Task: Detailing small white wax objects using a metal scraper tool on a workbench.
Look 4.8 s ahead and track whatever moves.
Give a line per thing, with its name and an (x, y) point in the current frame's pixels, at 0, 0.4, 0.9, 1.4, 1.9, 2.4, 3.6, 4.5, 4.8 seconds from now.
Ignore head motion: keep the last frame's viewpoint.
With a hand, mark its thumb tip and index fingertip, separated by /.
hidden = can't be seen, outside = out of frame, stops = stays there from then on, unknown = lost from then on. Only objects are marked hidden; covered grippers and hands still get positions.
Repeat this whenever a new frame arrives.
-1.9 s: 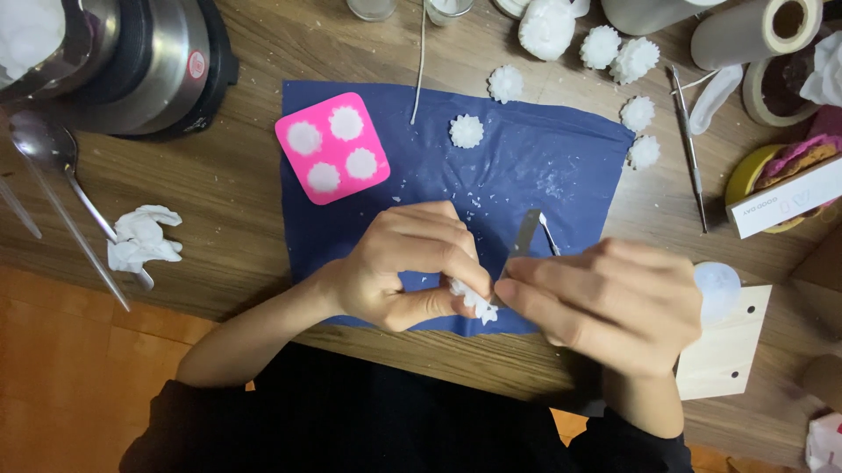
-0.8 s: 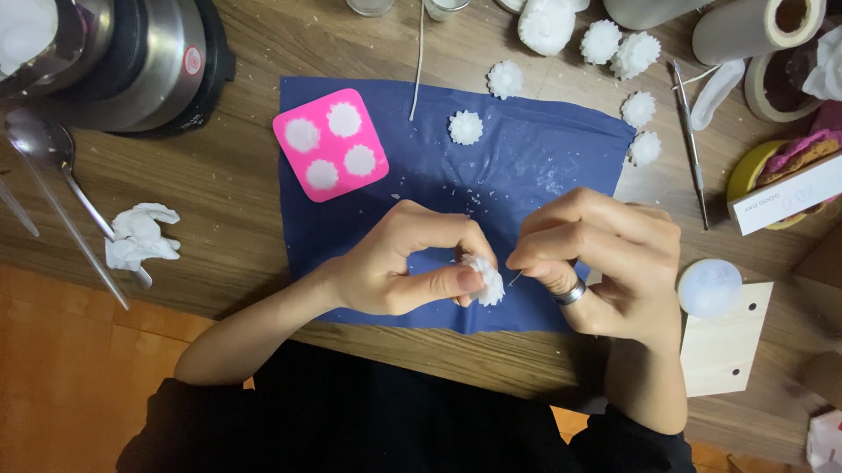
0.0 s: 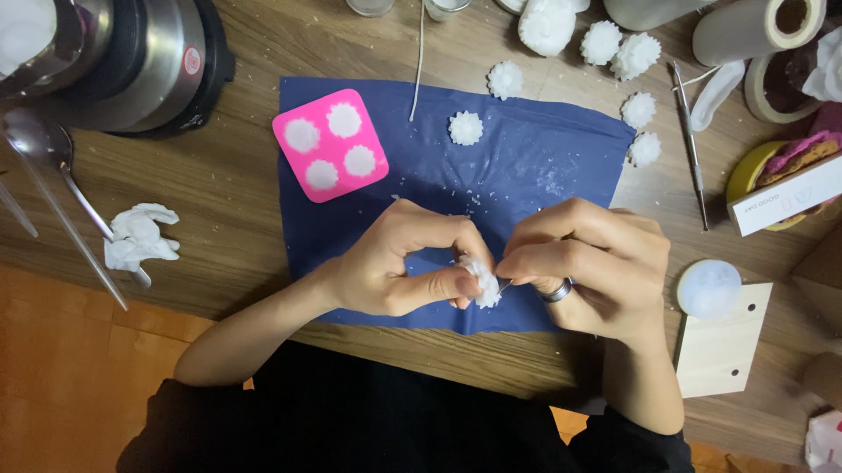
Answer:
small white wax flower: (482, 282) (478, 282) (475, 278) (468, 274) (468, 279) (470, 289) (470, 301) (473, 303) (476, 270)
flat metal scraper blade: (508, 282) (517, 251) (519, 249) (522, 246) (517, 252) (521, 256) (519, 258) (532, 256) (528, 246)
left hand: (485, 285)/(478, 287) (484, 285)/(477, 285) (480, 282)/(475, 285) (472, 281)/(478, 268) (474, 287)/(480, 274) (474, 291)/(483, 287) (477, 303)/(479, 297) (482, 305)/(490, 301) (482, 284)/(494, 281)
right hand: (533, 268)/(503, 272) (541, 274)/(496, 272) (520, 286)/(513, 271) (514, 278)/(520, 262) (510, 282)/(512, 272) (515, 282)/(516, 284) (526, 272)/(511, 289) (554, 335)/(536, 290) (561, 256)/(521, 263)

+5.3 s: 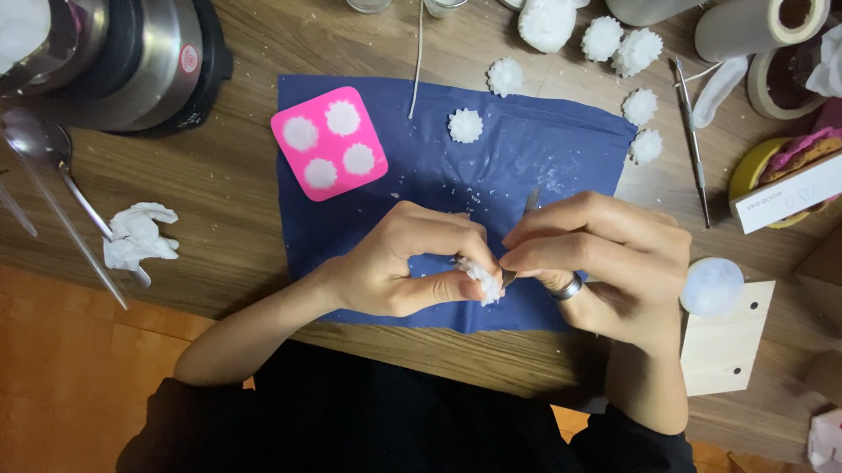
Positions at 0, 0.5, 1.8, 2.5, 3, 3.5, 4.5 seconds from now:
small white wax flower: (483, 281) (484, 283) (481, 275) (465, 249) (472, 254) (462, 265) (472, 275)
flat metal scraper blade: (518, 239) (519, 237) (514, 245) (522, 268) (514, 248) (539, 262) (532, 269)
left hand: (488, 292)/(491, 289) (488, 295)/(494, 290) (485, 285)/(481, 279) (474, 253)/(479, 252) (480, 263)/(482, 256) (473, 273)/(478, 268) (477, 281)/(481, 276)
right hand: (538, 261)/(511, 263) (535, 258)/(506, 262) (526, 265)/(502, 266) (575, 246)/(523, 257) (534, 262)/(527, 245) (515, 280)/(527, 276) (522, 277)/(517, 289)

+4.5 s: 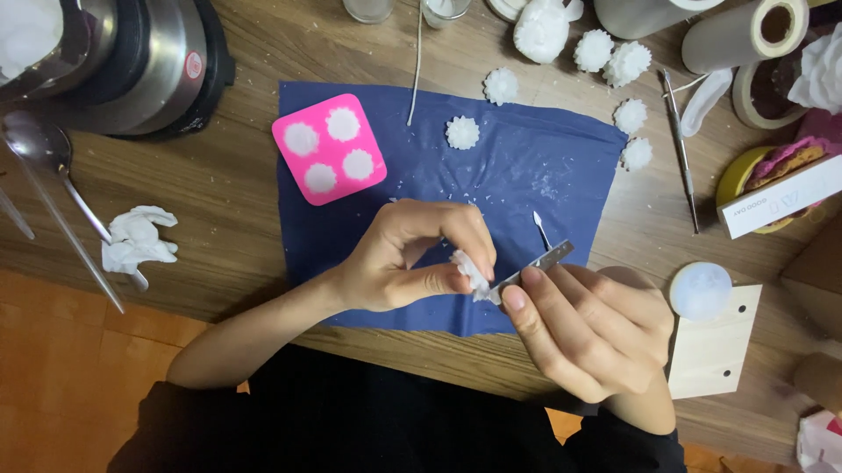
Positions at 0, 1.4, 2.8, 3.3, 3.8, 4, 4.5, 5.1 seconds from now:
small white wax flower: (471, 276) (480, 290) (478, 297) (477, 298) (476, 294) (485, 302) (467, 258) (471, 263)
flat metal scraper blade: (529, 271) (529, 267) (522, 267) (524, 268) (525, 265) (527, 260) (545, 244) (543, 249)
left hand: (476, 281)/(479, 277) (486, 299)/(482, 288) (483, 311)/(479, 293) (485, 316)/(481, 296) (488, 303)/(481, 292) (493, 311)/(484, 295) (479, 270)/(484, 255) (476, 274)/(483, 266)
right hand: (519, 278)/(514, 290) (520, 280)/(521, 288) (521, 282)/(513, 290) (520, 281)/(511, 289) (515, 275)/(506, 285) (522, 288)/(513, 278) (539, 267)/(526, 261) (533, 266)/(534, 267)

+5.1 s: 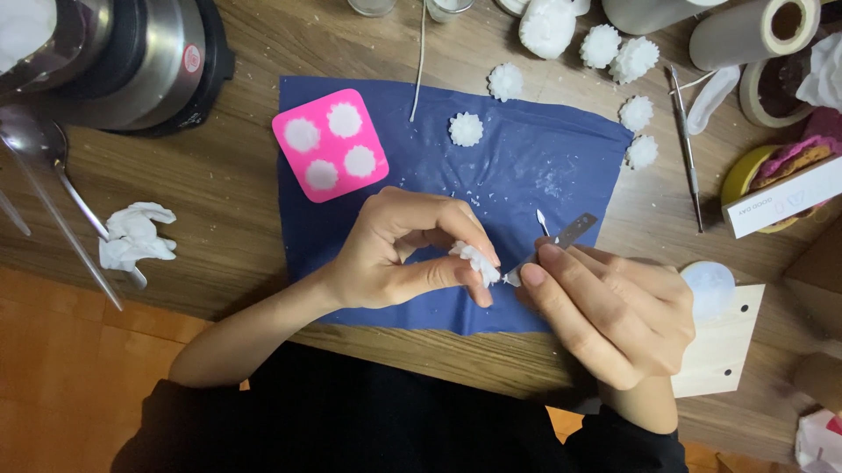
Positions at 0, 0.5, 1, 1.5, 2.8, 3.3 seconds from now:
small white wax flower: (476, 263) (477, 267) (478, 276) (481, 290) stops
flat metal scraper blade: (550, 248) (547, 251) (540, 253) (538, 248) (519, 253) (522, 253)
left hand: (482, 275)/(488, 266) (482, 278)/(485, 272) (483, 289)/(488, 284) (487, 304)/(486, 297) stops
right hand: (538, 266)/(540, 267) (532, 270)/(537, 271) (535, 269)/(531, 276) (523, 271)/(521, 289) (521, 275)/(515, 285) (547, 334)/(518, 276)

